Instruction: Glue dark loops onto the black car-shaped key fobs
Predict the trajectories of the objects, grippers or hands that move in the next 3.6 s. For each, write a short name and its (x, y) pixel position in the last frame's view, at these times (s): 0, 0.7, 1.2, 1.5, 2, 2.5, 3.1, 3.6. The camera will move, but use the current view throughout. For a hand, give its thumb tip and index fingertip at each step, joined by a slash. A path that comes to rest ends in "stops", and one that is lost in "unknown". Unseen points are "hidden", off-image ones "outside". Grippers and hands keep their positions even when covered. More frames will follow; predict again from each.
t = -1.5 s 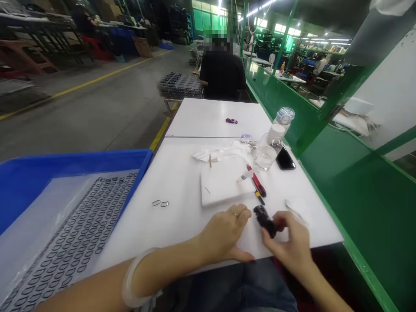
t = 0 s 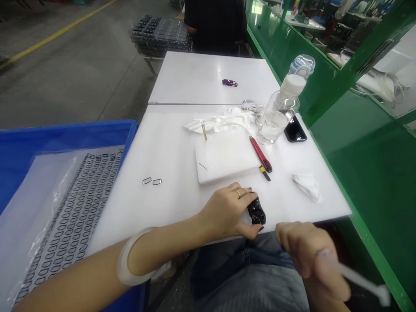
clear glue syringe: (338, 269) (310, 207) (310, 211) (312, 213) (315, 238) (323, 224) (317, 234) (315, 240)
left hand: (257, 224)/(258, 197) (259, 223)/(259, 197) (259, 223)/(259, 197) (259, 222)/(257, 196) (266, 221)/(257, 197) (274, 224)/(256, 197) stops
right hand: (302, 259)/(302, 266) (359, 206)/(301, 219) (357, 209)/(301, 223) (365, 219)/(302, 225) (384, 272)/(299, 243) (375, 244)/(312, 235) (394, 275)/(306, 240) (376, 275)/(306, 247)

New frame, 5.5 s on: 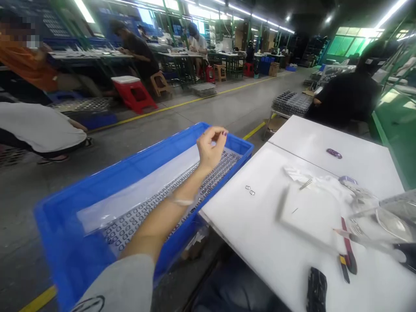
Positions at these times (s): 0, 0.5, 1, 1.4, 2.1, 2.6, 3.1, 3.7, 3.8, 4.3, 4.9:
clear bottle with white cap: (384, 224) (384, 224) outside outside outside (412, 233) stops
small white wiping cloth: hidden hidden hidden outside outside outside (327, 305) outside outside outside outside
small dark loop: hidden hidden (213, 162) hidden hidden (313, 280) (322, 298) (328, 308) (327, 309) (329, 306) hidden
left hand: (228, 153)/(227, 155) (207, 186)/(200, 190) (216, 163)/(215, 162) (242, 219)/(252, 227) (267, 241)/(270, 238) (321, 285)/(314, 275) (329, 299)/(318, 287) outside/(326, 303) outside/(330, 307) (322, 311)/(329, 303) outside/(334, 292)

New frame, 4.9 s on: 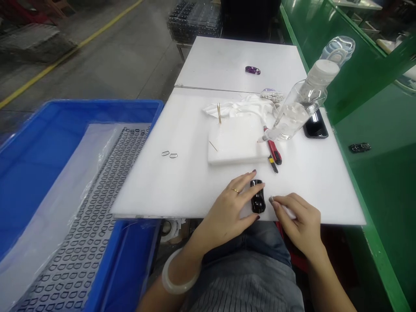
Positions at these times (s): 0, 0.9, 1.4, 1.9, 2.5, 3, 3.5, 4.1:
black car-shaped key fob: (257, 196) (262, 198) (392, 226) (397, 237) (414, 275) stops
black car-shaped key fob: (359, 147) (359, 147) (359, 147) (391, 165) (260, 198) (254, 197) (255, 203) (254, 201)
clear glue syringe: (272, 135) (272, 135) (272, 135) (272, 135) (272, 135) (282, 136) (319, 203) (306, 197)
small white wiping cloth: (280, 206) (316, 181) stops
left hand: (256, 210)/(265, 186) (252, 193)/(256, 185) (249, 195)/(255, 191) (250, 195)/(256, 192) (267, 218)/(252, 174) (253, 211)/(255, 188) (254, 215)/(258, 190) (256, 213)/(258, 188)
right hand: (275, 203)/(270, 202) (283, 195)/(283, 181) (381, 223)/(392, 219) (360, 166)/(382, 157) (270, 208)/(264, 180) (265, 145)/(259, 151) (335, 198)/(299, 212) (358, 195)/(299, 213)

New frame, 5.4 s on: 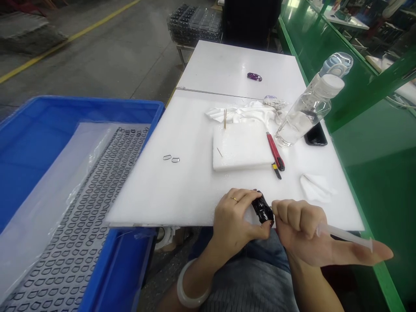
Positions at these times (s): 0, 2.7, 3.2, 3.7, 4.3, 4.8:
clear glue syringe: (326, 229) (276, 140) stops
clear bottle with white cap: (306, 113) (306, 112) (347, 108) (334, 107) (312, 111) (312, 111)
small white wiping cloth: (317, 188) hidden hidden (395, 88) (306, 195) (258, 208)
small dark loop: hidden (80, 160) hidden hidden (247, 206) (250, 207)
left hand: (262, 218)/(262, 196) (142, 193)/(145, 181) (177, 195)/(195, 193) (206, 180)/(210, 180) (247, 206)/(249, 199) (253, 209)/(251, 203)
right hand: (339, 242)/(307, 236) (320, 89)/(332, 72) (365, 113)/(366, 111) (380, 91)/(378, 90) (335, 155)/(325, 169) (258, 212)/(251, 214)

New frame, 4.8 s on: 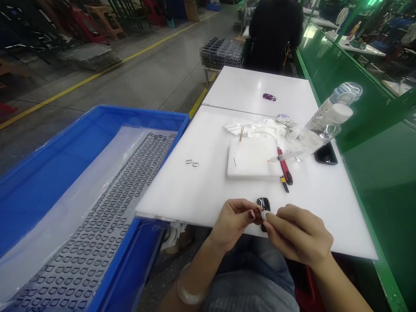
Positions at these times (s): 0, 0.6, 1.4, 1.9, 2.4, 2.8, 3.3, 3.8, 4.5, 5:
black car-shaped key fob: (263, 206) (263, 206) (265, 214) (265, 214) (265, 214) (265, 214) (264, 214) (267, 212) (351, 240) outside
small white wiping cloth: (265, 216) (289, 222) (285, 226) (284, 225) (284, 224) (284, 224) (276, 226) (312, 204) stops
small dark loop: (258, 213) (264, 219) (267, 215) (266, 215) (267, 215) hidden hidden hidden hidden hidden
left hand: (261, 214)/(258, 210) (264, 219)/(267, 215) (262, 222)/(265, 209) (262, 221)/(266, 208) (260, 218)/(266, 208) (261, 222)/(266, 206) (258, 226)/(266, 206) (261, 226)/(264, 205) (255, 218)/(264, 218) (252, 223)/(260, 219)
right hand: (265, 219)/(258, 220) (283, 217)/(279, 220) (275, 219)/(273, 222) (273, 218)/(273, 221) (273, 217)/(273, 221) (283, 222)/(276, 218) (279, 225)/(271, 222) (269, 217)/(272, 201) (380, 211)/(383, 211) (333, 152)/(334, 144)

